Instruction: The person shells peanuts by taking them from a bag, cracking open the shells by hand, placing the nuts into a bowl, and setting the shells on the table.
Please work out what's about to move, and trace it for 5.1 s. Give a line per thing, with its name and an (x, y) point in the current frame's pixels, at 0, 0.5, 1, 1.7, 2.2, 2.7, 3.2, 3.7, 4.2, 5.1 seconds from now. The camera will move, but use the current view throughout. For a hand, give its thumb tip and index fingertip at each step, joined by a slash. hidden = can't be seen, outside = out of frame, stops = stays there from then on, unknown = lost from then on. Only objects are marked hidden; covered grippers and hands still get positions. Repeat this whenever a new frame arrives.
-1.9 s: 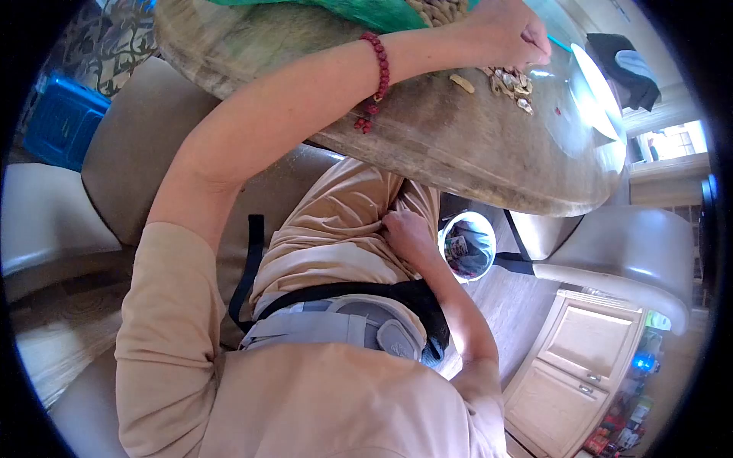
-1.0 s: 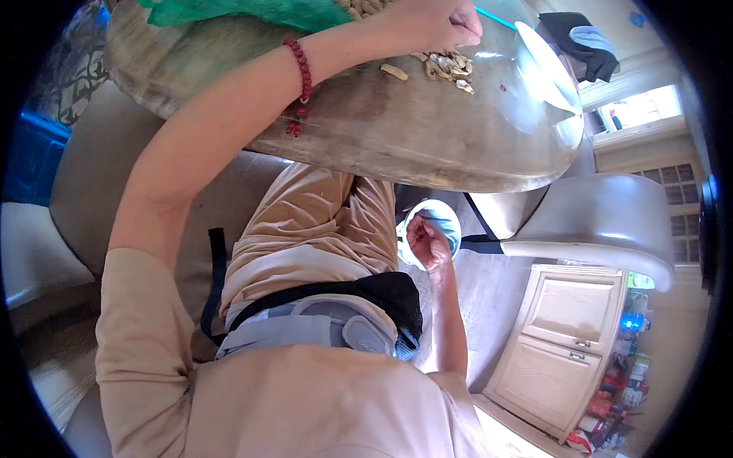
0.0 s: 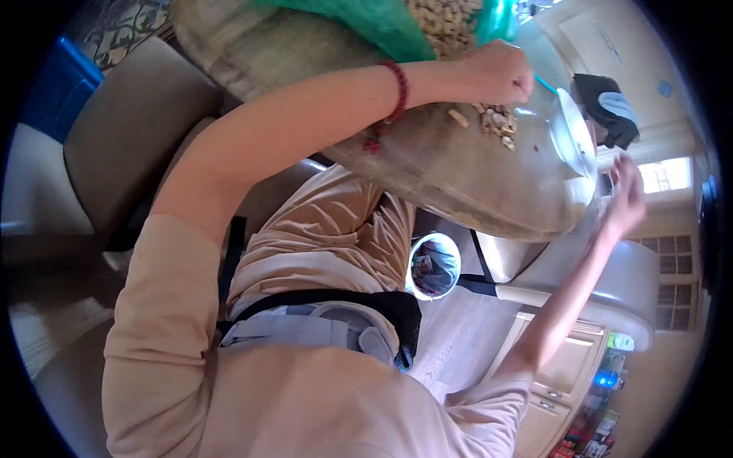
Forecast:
left hand: (523, 97)/(520, 89) (518, 98)/(516, 91) (515, 89)/(502, 78) (516, 101)/(516, 96) (521, 100)/(511, 100) (530, 62)/(527, 58) (496, 38)/(496, 33) (494, 22)/(492, 20) (498, 32)/(494, 25) (535, 60)/(539, 57)
right hand: (628, 164)/(628, 155) (354, 202)/(358, 195) (351, 206)/(354, 204) (445, 273)/(449, 276) (475, 263)/(470, 270) (526, 180)/(547, 160) (480, 114)/(485, 108) (463, 70)/(469, 65) (456, 65)/(459, 60) (538, 67)/(538, 63)

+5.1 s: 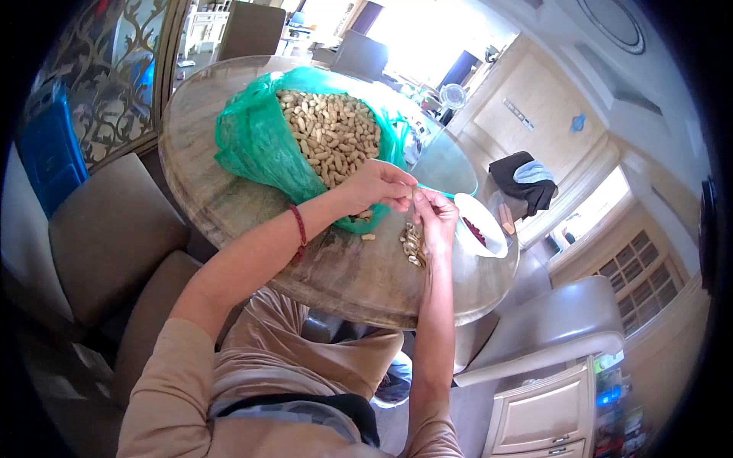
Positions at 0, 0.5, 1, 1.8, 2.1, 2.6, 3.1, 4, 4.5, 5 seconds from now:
peanut in shell: (415, 192) (412, 222) (416, 225) (411, 219) (408, 219) (413, 218) stops
left hand: (409, 191)/(415, 185) (414, 227)/(421, 217) (409, 231)/(418, 222) (405, 218)/(410, 212) (405, 219)/(411, 211) (408, 218)/(413, 211) (408, 214)/(412, 206) (409, 211)/(413, 202) (410, 216)/(419, 211) (409, 219)/(419, 210)
right hand: (415, 194)/(416, 190) (417, 220)/(414, 219) (417, 225)/(416, 228) (415, 218)/(409, 217) (414, 219)/(407, 218) (412, 224)/(410, 217) (411, 220)/(408, 215) (421, 212)/(421, 209) (417, 213)/(416, 213) (416, 215)/(413, 213)

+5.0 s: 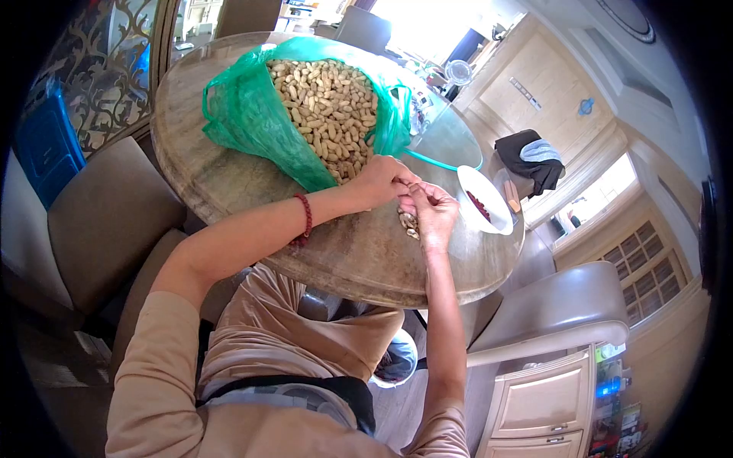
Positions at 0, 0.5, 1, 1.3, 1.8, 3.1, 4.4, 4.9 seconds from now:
left hand: (407, 189)/(418, 180) (405, 192)/(411, 182) (409, 175)/(412, 159) (375, 155)/(377, 148) (363, 177)/(363, 168) (412, 179)/(416, 172) (414, 185)/(415, 181) (413, 186)/(415, 182)
right hand: (415, 185)/(411, 183) (416, 186)/(411, 185) (490, 192)/(493, 192) (474, 195)/(474, 189) (402, 170)/(401, 164) (414, 181)/(412, 175) (418, 175)/(408, 183) (416, 176)/(406, 183)

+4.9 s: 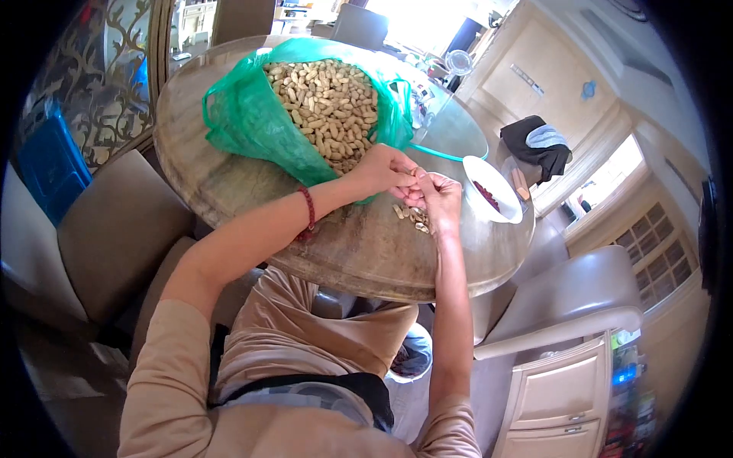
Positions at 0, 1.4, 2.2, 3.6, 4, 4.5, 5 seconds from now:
left hand: (418, 180)/(420, 176) (411, 172)/(413, 164) (373, 141)/(375, 135) (371, 159)/(371, 157) (384, 157)/(390, 151) (411, 171)/(420, 156) (415, 172)/(418, 165)
right hand: (421, 169)/(411, 177) (420, 177)/(416, 172) (409, 187)/(409, 185) (409, 184)/(411, 184) (412, 179)/(415, 176) stops

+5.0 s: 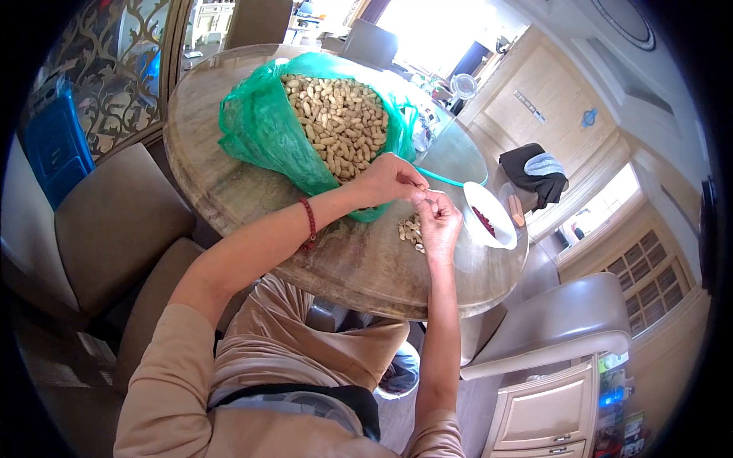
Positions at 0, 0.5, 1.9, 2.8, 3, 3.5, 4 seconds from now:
left hand: (421, 195)/(424, 189) (417, 196)/(420, 195) (426, 186)/(429, 181) (426, 187)/(428, 184) (425, 190)/(430, 187) (423, 201)/(428, 198) (419, 227)/(428, 215)
right hand: (417, 198)/(422, 194) (407, 199)/(416, 181) (445, 192)/(437, 190) (436, 203)/(436, 200) (430, 202)/(432, 198) (424, 206)/(427, 205) (464, 204)/(456, 220)

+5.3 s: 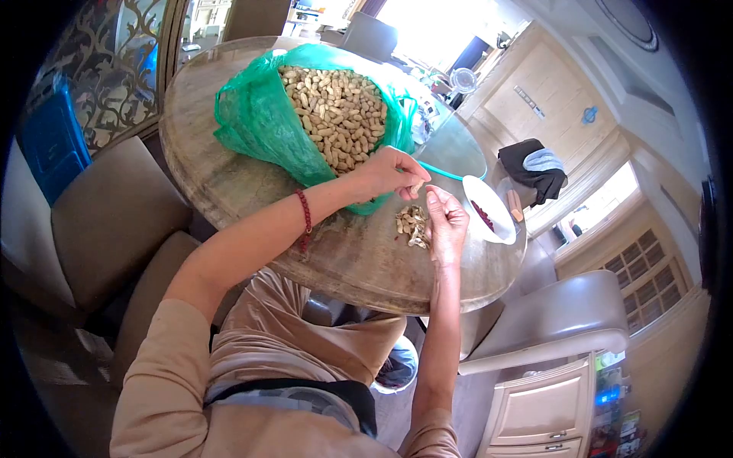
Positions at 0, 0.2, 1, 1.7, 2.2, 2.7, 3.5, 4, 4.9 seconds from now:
peanut in shell: (420, 187) (425, 191) (430, 203) (424, 194) (423, 197) (424, 193) (430, 192) (419, 211) hidden
left hand: (420, 180)/(426, 182) (424, 188)/(431, 186) (419, 212)/(434, 201) (421, 198)/(421, 195) (421, 198)/(422, 194) (423, 196)/(423, 191) (424, 192)/(430, 186) (415, 218)/(425, 208) (386, 150)/(387, 143)
right hand: (432, 195)/(429, 190) (425, 196)/(427, 186) (429, 199)/(433, 211) (428, 196)/(422, 198) (429, 197)/(421, 201) (433, 193)/(422, 194) (431, 197)/(428, 192) (493, 200)/(483, 196) (378, 188)/(382, 182)

